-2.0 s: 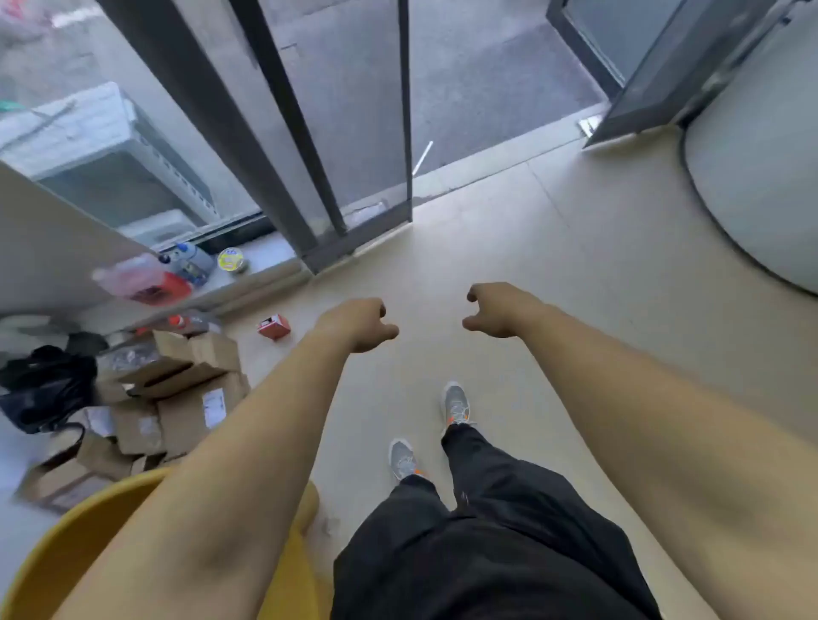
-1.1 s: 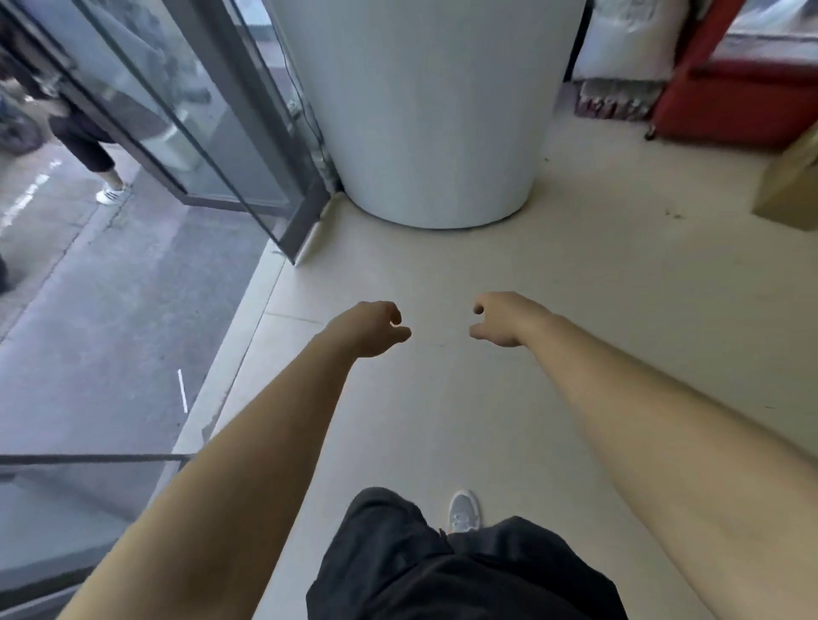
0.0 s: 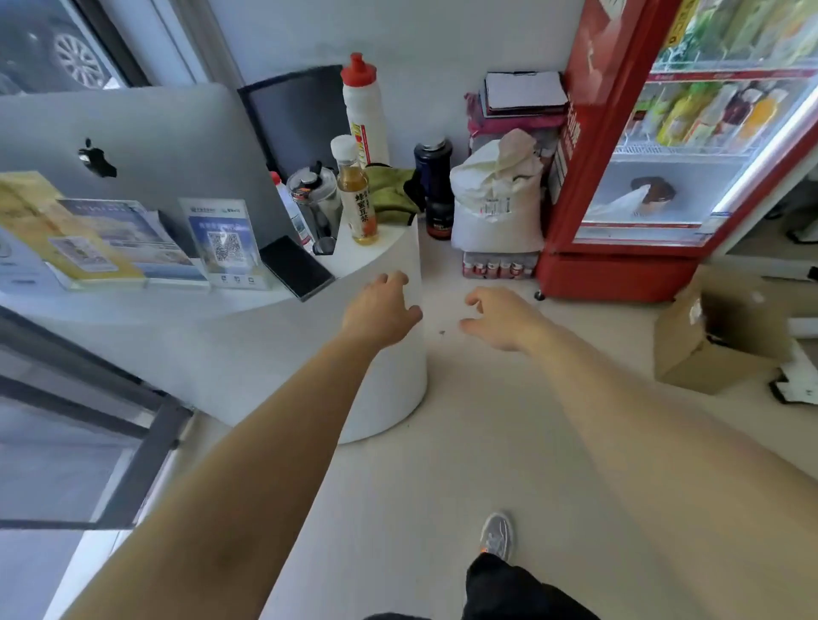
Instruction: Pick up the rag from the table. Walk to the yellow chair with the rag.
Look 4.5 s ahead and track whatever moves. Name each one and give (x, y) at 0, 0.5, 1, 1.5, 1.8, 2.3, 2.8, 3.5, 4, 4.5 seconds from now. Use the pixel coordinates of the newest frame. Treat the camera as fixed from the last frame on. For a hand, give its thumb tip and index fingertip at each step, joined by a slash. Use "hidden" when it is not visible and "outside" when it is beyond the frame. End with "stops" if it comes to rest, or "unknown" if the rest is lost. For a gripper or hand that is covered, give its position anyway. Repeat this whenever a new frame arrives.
green rag with black trim: (391, 194) (391, 194) (421, 178) (485, 235) (486, 321) (484, 576) outside hidden hidden hidden
left hand: (418, 308)/(402, 279) (433, 214)/(393, 173) (442, 182)/(431, 172) (476, 225)/(471, 233) (490, 315)/(471, 343) (497, 592)/outside outside unknown
right hand: (460, 322)/(467, 299) (460, 205)/(461, 205) (444, 161)/(427, 188) (480, 193)/(467, 225) (487, 303)/(465, 304) (495, 603)/outside outside unknown

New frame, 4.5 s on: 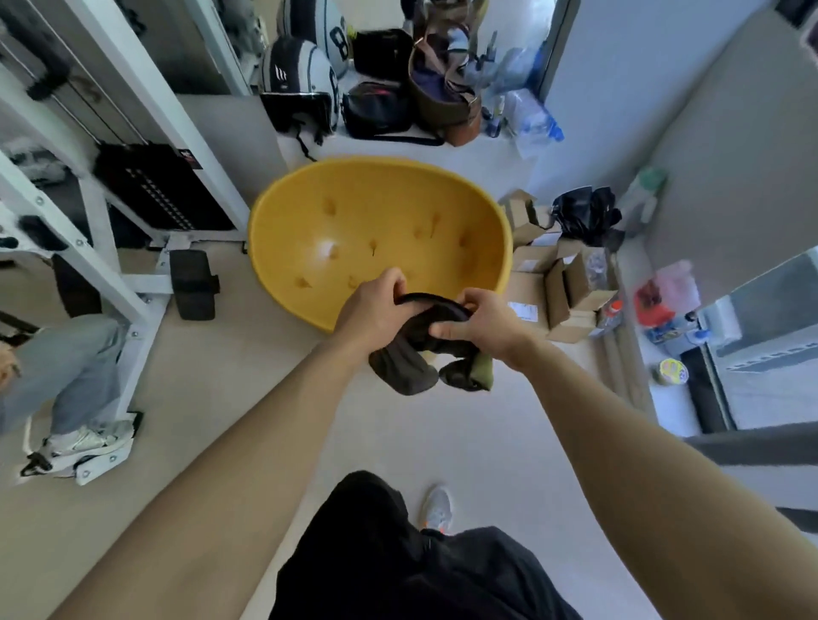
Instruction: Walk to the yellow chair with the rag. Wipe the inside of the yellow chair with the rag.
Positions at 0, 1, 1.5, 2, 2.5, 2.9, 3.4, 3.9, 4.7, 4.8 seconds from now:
green rag with black trim: (428, 345) (417, 161) (443, 269) (438, 271) (418, 293) (415, 234) (420, 258) (434, 280) (456, 272) (461, 257)
left hand: (430, 297)/(401, 298) (382, 197)/(377, 197) (461, 294)/(456, 300) (443, 289)/(429, 277) (425, 315)/(421, 306) (424, 237)/(407, 232) (429, 261)/(421, 250) (446, 301)/(448, 303) (470, 278)/(473, 283) (477, 257)/(480, 261)
right hand: (429, 330)/(456, 324) (461, 144)/(457, 132) (471, 271)/(477, 269) (446, 259)/(441, 242) (436, 307)/(428, 295) (433, 230)/(428, 216) (438, 254)/(429, 243) (457, 286)/(450, 275) (474, 264)/(473, 255) (480, 240)/(480, 228)

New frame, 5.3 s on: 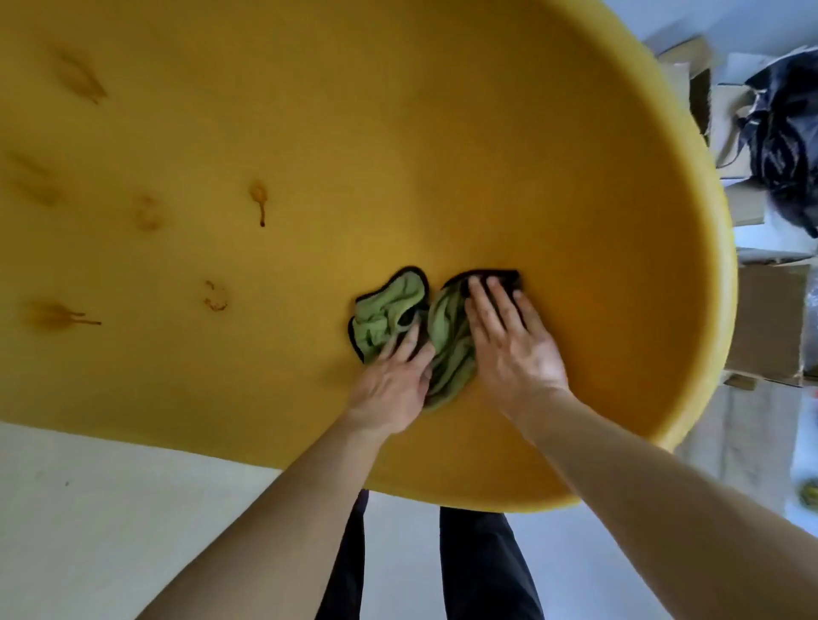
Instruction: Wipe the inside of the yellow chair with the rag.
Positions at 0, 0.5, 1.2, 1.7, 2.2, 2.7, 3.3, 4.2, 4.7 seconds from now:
green rag with black trim: (432, 332) (399, 306) (299, 395) (265, 356) (262, 260) (263, 344) (217, 288) (27, 335) (122, 238)
left hand: (430, 363)/(433, 336) (396, 344)/(401, 323) (293, 432)/(308, 413) (283, 391)/(297, 361) (199, 278)/(201, 258) (121, 350)/(127, 332) outside outside (13, 324)/(5, 277)
right hand: (477, 336)/(473, 283) (435, 328)/(421, 287) (345, 446)/(345, 411) (306, 380)/(297, 332) (272, 230)/(272, 185) (266, 375)/(225, 358) (215, 311)/(190, 278) (36, 351)/outside (138, 236)/(100, 187)

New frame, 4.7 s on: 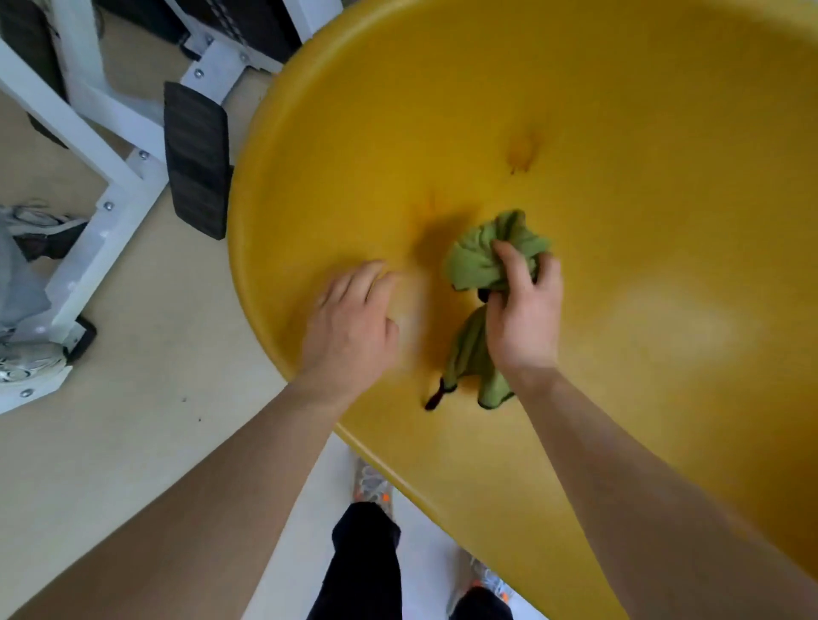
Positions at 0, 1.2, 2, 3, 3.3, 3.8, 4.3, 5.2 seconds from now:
green rag with black trim: (492, 288) (424, 317) (583, 108) (566, 383) (556, 454) outside outside outside
left hand: (378, 321)/(388, 279) (308, 178)/(295, 73) (439, 228)/(464, 163) (544, 374)/(545, 352) (558, 466)/(548, 428) (804, 374)/(776, 354) outside outside
right hand: (507, 293)/(504, 242) (387, 355)/(394, 321) (545, 159)/(591, 103) (534, 412)/(566, 385) (550, 464)/(557, 432) outside outside outside

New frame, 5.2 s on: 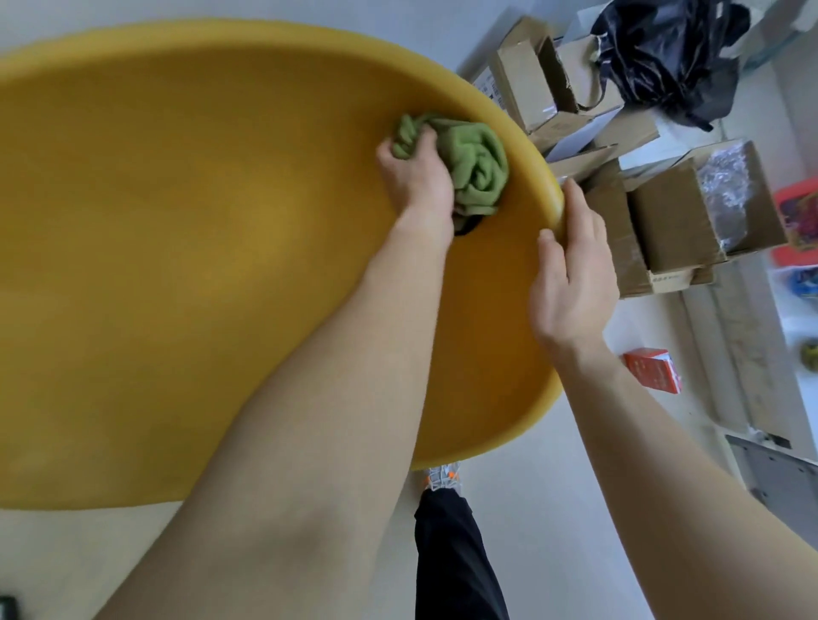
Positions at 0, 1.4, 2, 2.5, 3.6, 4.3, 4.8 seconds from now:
green rag with black trim: (460, 166) (516, 397) (544, 398) (486, 446) (542, 367) (559, 306) (554, 322)
left hand: (428, 137)/(396, 144) (417, 342)/(414, 325) (505, 394)/(489, 367) (454, 447)/(455, 438) (479, 470)/(448, 392) (490, 398)/(453, 402) (506, 358)/(506, 320)
right hand: (554, 230)/(579, 177) (628, 444)/(616, 415) (570, 433)/(587, 396) (507, 440)/(508, 424) (529, 371)/(588, 346) (537, 316)/(595, 286) (536, 342)/(597, 306)

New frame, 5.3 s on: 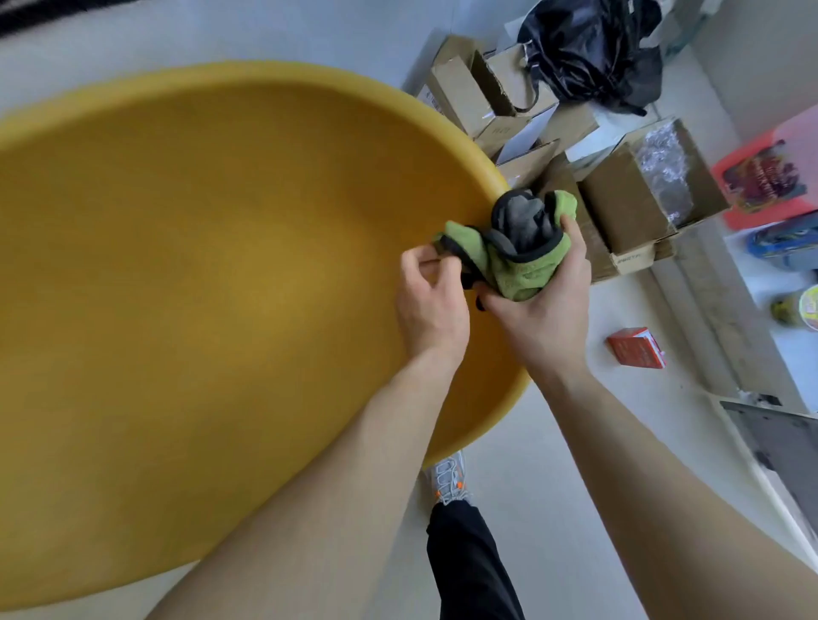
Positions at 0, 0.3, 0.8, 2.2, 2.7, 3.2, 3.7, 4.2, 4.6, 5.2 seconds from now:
green rag with black trim: (511, 243) (506, 167) (492, 157) (330, 123) (309, 118) (305, 117) (127, 159) (13, 101) outside outside
left hand: (450, 255)/(442, 250) (490, 197)/(470, 184) (405, 198)/(384, 206) (314, 30)/(302, 57) (273, 37)/(267, 55) (299, 41)/(301, 63) (86, 72)/(91, 87) (3, 91)/(18, 107) outside outside
right hand: (477, 292)/(558, 217) (465, 235)/(560, 134) (549, 151)/(556, 128) (555, 234)/(530, 258) (385, 85)/(410, 110) (391, 88)/(419, 105) (99, 58)/(147, 83) (98, 71)/(146, 96) (99, 70)/(153, 89) outside

